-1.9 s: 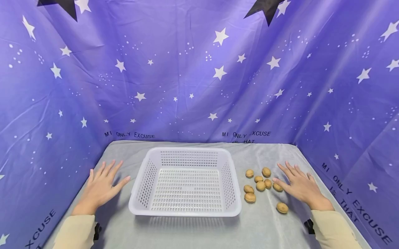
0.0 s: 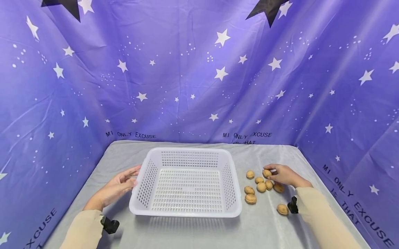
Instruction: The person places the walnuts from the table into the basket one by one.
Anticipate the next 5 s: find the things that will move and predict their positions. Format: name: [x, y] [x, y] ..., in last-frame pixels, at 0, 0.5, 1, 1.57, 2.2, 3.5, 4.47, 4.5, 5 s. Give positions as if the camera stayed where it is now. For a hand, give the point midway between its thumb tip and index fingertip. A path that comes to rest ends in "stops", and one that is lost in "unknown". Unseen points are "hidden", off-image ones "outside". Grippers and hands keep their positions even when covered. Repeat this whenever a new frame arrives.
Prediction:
light brown walnut: [267, 173] [266, 172] [254, 153] [217, 150] [180, 163] [169, 173] stops
right hand: [271, 175] [270, 173] [257, 154] [219, 151] [180, 165] [178, 161] [226, 152] [228, 152] [251, 167]

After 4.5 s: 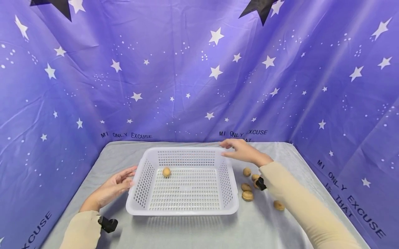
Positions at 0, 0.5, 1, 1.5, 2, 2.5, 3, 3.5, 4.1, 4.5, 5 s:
light brown walnut: [247, 172] [247, 172] [247, 172] [247, 170] [242, 153] [216, 149] [189, 160] [178, 171] stops
right hand: [224, 150] [247, 164] [250, 172] [251, 171] [245, 154] [219, 150] [192, 161] [180, 173] [179, 170] [184, 163] [202, 157]

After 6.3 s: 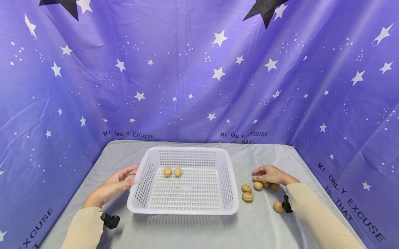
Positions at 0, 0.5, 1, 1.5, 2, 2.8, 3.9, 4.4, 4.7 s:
light brown walnut: [256, 178] [255, 173] [242, 157] [216, 156] [194, 162] [188, 172] stops
right hand: [257, 178] [256, 173] [243, 157] [217, 156] [195, 164] [188, 174] [214, 157] [242, 162] [258, 171]

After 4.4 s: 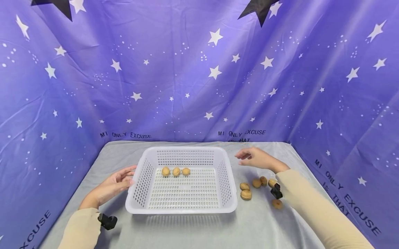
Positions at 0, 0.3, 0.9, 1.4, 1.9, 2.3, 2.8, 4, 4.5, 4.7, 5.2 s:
light brown walnut: [263, 181] [263, 181] [263, 181] [263, 173] [243, 157] [219, 155] [201, 160] [196, 171] stops
right hand: [240, 161] [256, 169] [266, 181] [266, 173] [246, 157] [222, 155] [202, 162] [199, 165] [212, 154] [220, 154] [246, 164]

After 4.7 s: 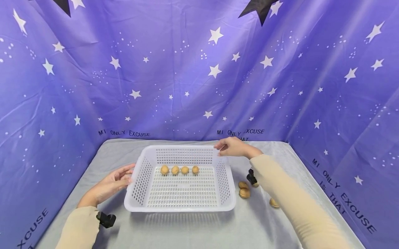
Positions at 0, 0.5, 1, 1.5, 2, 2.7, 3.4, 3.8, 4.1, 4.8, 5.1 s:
light brown walnut: [256, 185] [256, 185] [256, 185] [259, 184] [251, 168] [215, 156] [169, 171] [160, 180] [159, 183] stops
right hand: [219, 152] [245, 163] [256, 179] [260, 185] [251, 168] [215, 157] [169, 174] [160, 182] [158, 185] [162, 179] [167, 173]

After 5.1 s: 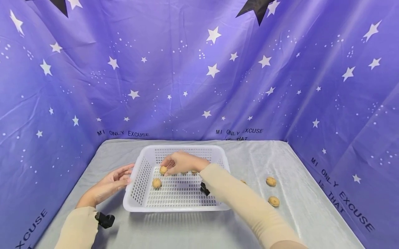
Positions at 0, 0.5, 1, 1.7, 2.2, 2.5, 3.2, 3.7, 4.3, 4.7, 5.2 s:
light brown walnut: [243, 182] [243, 182] [243, 182] [242, 184] [242, 183] [242, 173] [217, 158] [185, 167] [168, 182] stops
right hand: [165, 173] [189, 166] [227, 164] [243, 183] [244, 183] [244, 173] [218, 159] [187, 168] [169, 183] [168, 185] [176, 175]

